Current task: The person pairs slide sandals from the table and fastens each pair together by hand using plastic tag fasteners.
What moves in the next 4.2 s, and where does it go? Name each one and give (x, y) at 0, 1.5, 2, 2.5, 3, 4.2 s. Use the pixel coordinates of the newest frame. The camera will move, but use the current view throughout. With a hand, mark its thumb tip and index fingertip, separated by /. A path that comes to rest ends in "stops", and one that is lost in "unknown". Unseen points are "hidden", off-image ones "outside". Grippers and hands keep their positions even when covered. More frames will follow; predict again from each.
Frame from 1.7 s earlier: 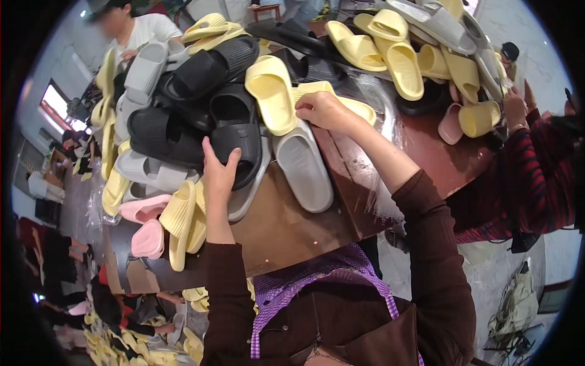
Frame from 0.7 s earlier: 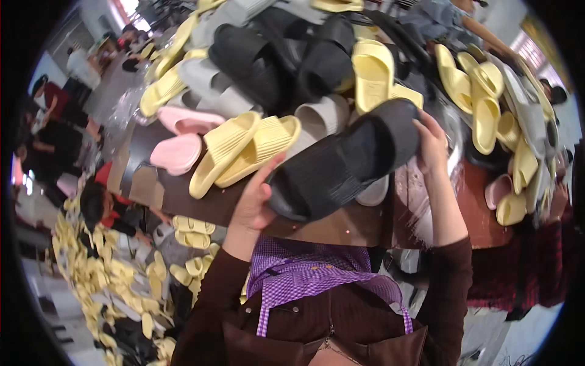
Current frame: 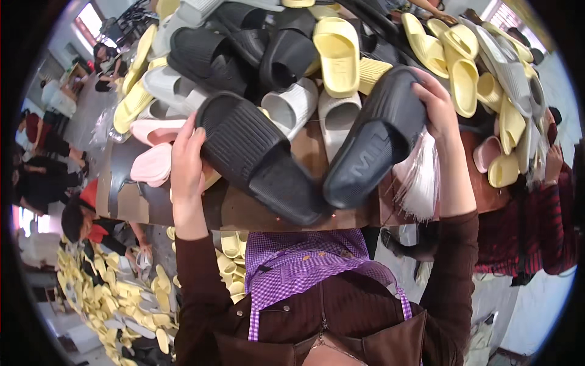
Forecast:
black slide sandal: (259, 157) (290, 149) stops
black slide sandal: (377, 137) (348, 146) stops
clear plastic tag fastener: hidden (439, 128) (404, 150) (362, 122) (273, 143) (319, 220)
left hand: (201, 126)/(201, 106) (381, 205)/(386, 192) (402, 146)/(403, 141) (334, 109)/(342, 112) (239, 125)/(253, 125) (274, 215)/(284, 213)
right hand: (415, 86)/(408, 70) (443, 122)/(443, 123) (408, 156)/(409, 153) (419, 151)/(420, 147) (438, 152)/(438, 148) (349, 185)/(327, 183)

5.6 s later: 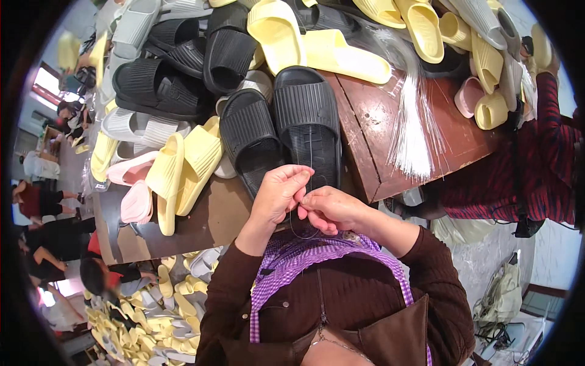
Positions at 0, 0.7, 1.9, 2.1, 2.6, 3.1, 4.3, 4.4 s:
black slide sandal: (307, 128) (307, 128) (306, 115) (315, 114) (308, 142) (316, 154) stops
clear plastic tag fastener: (300, 206) (322, 178) (331, 145) (330, 140) (298, 160) (302, 157) (303, 116) (302, 118)
left hand: (306, 172)/(311, 174) (314, 158)/(316, 166) (314, 116)/(316, 123) (313, 146)/(322, 144) (258, 159)/(267, 156) (272, 135)/(272, 139) (275, 138)/(288, 144) (276, 137)/(288, 142)
right hand: (304, 200)/(305, 217) (338, 174)/(333, 175) (282, 72)/(284, 73) (298, 57)/(300, 62) (285, 67)/(286, 71) (268, 81)/(267, 83) (273, 50)/(274, 50) (275, 49)/(275, 49)

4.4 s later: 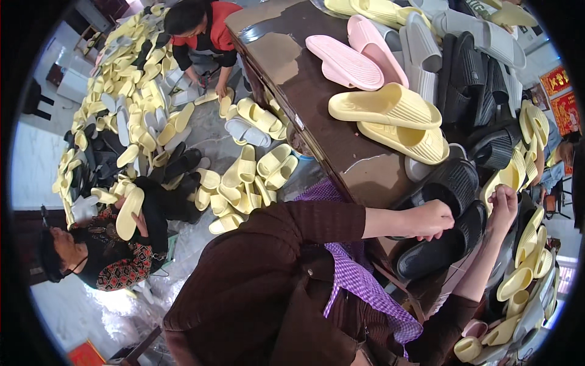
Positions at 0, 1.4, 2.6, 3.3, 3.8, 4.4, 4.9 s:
black slide sandal: (441, 190) (441, 190) (441, 190) (441, 190) (441, 190) (462, 206) (479, 186)
black slide sandal: (445, 247) (445, 247) (445, 247) (445, 247) (445, 247) (466, 241) (474, 215)
clear plastic tag fastener: (462, 224) (486, 201) (486, 203) (483, 208) hidden hidden hidden
left hand: (454, 214)/(449, 222) (483, 188)/(483, 193) (485, 199)/(487, 198) (480, 205)/(481, 206) (438, 188)/(444, 170) (425, 214)/(434, 195) (431, 190)/(437, 166)
right hand: (499, 185)/(499, 185) (487, 214)/(490, 212) (482, 214)/(486, 212) (482, 213)/(486, 212) (472, 259)/(482, 255) (410, 261)/(450, 254) (391, 251)/(426, 246)

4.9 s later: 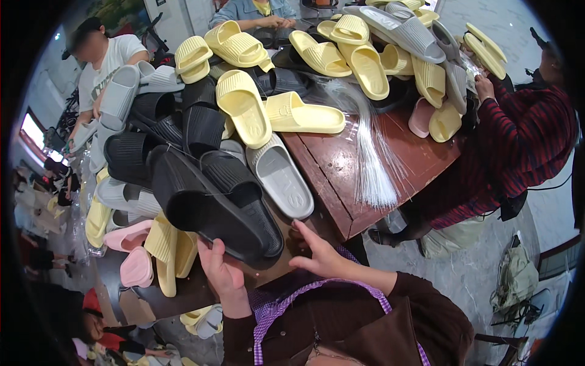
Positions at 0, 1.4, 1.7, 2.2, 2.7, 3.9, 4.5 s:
black slide sandal: (201, 209) (398, 11) stops
black slide sandal: (242, 197) (391, 0) stops
yellow slide sandal: (163, 253) (163, 253) (163, 253) (163, 253) (166, 241) (312, 20) (317, 17)
yellow slide sandal: (186, 252) (186, 252) (186, 252) (186, 252) (180, 237) (325, 26) (320, 40)
left hand: (221, 240)/(207, 220) (238, 215)/(237, 205) (238, 216)/(238, 209) (239, 214)/(237, 207) (167, 273)/(155, 266) (220, 217)/(219, 203) (223, 217)/(221, 204)
right hand: (291, 264)/(294, 222) outside/(405, 3) (316, 86)/(312, 80) (247, 192)/(240, 187) (206, 204)/(197, 192) (335, 16)/(331, 7) (330, 29)/(327, 23)

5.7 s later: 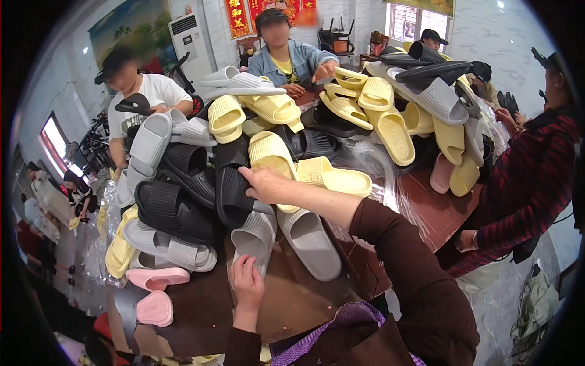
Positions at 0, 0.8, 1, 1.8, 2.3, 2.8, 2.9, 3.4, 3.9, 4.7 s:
black slide sandal: (234, 194) (235, 192) (235, 194) (234, 197) (207, 219) (200, 247) (206, 247) (210, 253) (257, 266) (261, 273)
black slide sandal: (232, 156) (233, 157) (233, 157) (233, 161) (209, 174) (237, 199) (253, 206) (318, 219) (302, 261) (302, 261)
right hand: (249, 191)/(246, 173) (248, 192)/(247, 174) (248, 192)/(248, 174) (246, 189)/(246, 177) (220, 204)/(220, 200) (266, 197)/(264, 180) (289, 184)/(287, 168) (349, 172)/(339, 167) (294, 189)/(291, 180) (364, 233)/(360, 231)

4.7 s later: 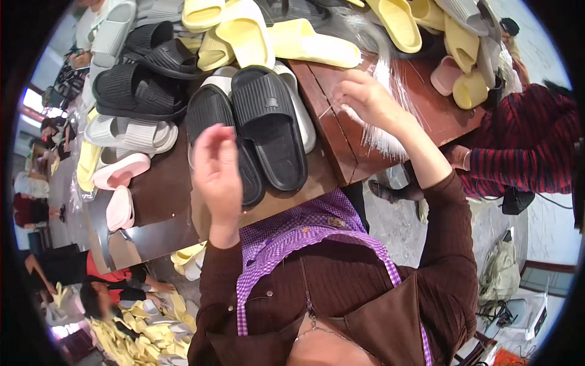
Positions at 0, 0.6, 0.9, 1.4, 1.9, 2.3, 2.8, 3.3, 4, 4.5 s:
clear plastic tag fastener: (327, 110) (306, 103) (255, 104) (122, 164) (223, 193) (209, 157) (258, 141) (268, 143) (291, 133) (291, 136)
left hand: (227, 142)/(221, 126) (298, 115)/(298, 100) (265, 101)/(281, 93) (113, 172)/(117, 154) (167, 180)/(177, 169) (213, 164)/(231, 160) (250, 173)/(260, 174) (263, 188)/(271, 191) (264, 115)/(269, 115) (266, 119)/(270, 119)
right hand: (343, 103)/(338, 99) (327, 112)/(320, 99) (369, 84)/(367, 76) (379, 68)/(376, 61) (383, 62)/(378, 57) (354, 56)/(347, 49) (261, 108)/(261, 109) (281, 77)/(278, 80) (246, 74)/(258, 72) (240, 83)/(246, 83)

